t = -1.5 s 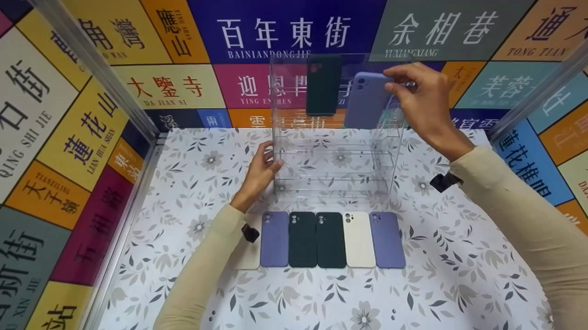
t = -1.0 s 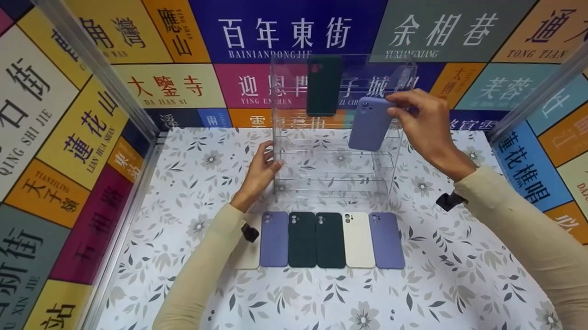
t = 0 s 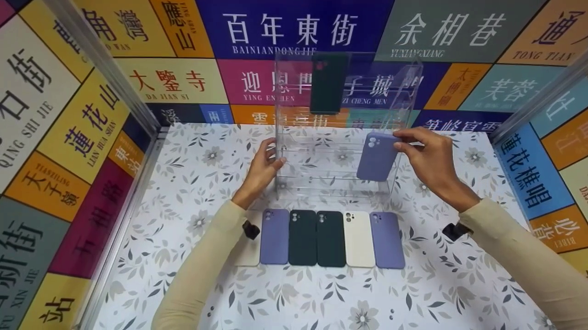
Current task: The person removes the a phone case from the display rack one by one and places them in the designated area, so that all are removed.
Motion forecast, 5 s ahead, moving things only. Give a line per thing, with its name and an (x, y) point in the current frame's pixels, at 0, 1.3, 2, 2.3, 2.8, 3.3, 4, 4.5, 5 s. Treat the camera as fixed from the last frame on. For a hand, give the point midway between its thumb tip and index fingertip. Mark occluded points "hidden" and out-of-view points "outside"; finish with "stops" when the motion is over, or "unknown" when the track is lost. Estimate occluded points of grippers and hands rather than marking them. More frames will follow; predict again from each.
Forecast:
purple phone case: (377, 157) (391, 197) (405, 213) (409, 220) (416, 232) (417, 239) stops
right hand: (399, 135) (414, 174) (421, 184) (423, 188) (427, 201) (426, 207) (423, 210) (422, 210) (427, 196)

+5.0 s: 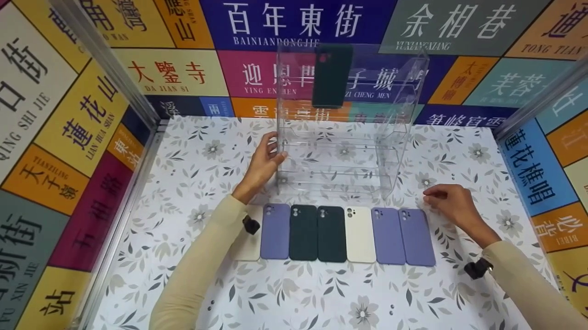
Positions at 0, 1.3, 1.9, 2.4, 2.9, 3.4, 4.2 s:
right hand: (430, 192) (424, 152) (417, 129) (408, 106) (397, 92) (385, 79) (362, 60)

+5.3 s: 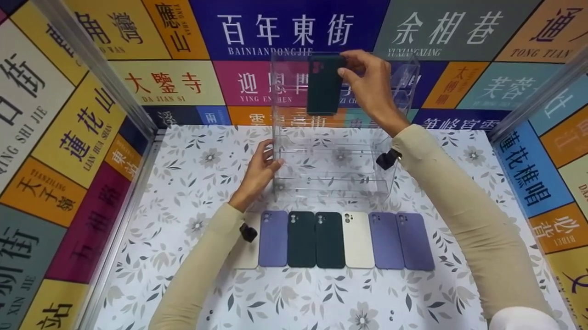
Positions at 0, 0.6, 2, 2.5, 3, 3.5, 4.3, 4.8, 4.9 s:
dark green phone case: (325, 84) (334, 75) (348, 126) (349, 140) (353, 155) (356, 166) (358, 180) (362, 189) (363, 191)
right hand: (345, 59) (358, 50) (370, 102) (370, 117) (374, 130) (377, 142) (378, 157) (382, 164) (383, 167)

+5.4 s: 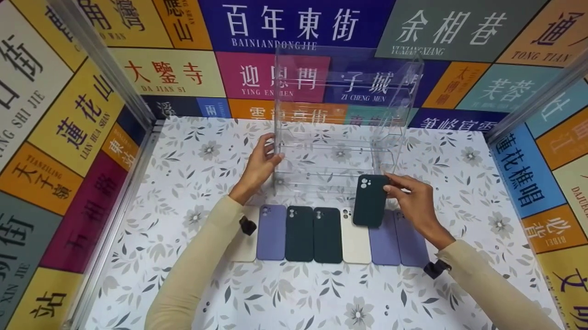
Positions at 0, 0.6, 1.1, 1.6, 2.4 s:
dark green phone case: (370, 201) (386, 219) (405, 225) (427, 223) (445, 236)
right hand: (390, 176) (405, 191) (421, 195) (443, 194) (456, 206)

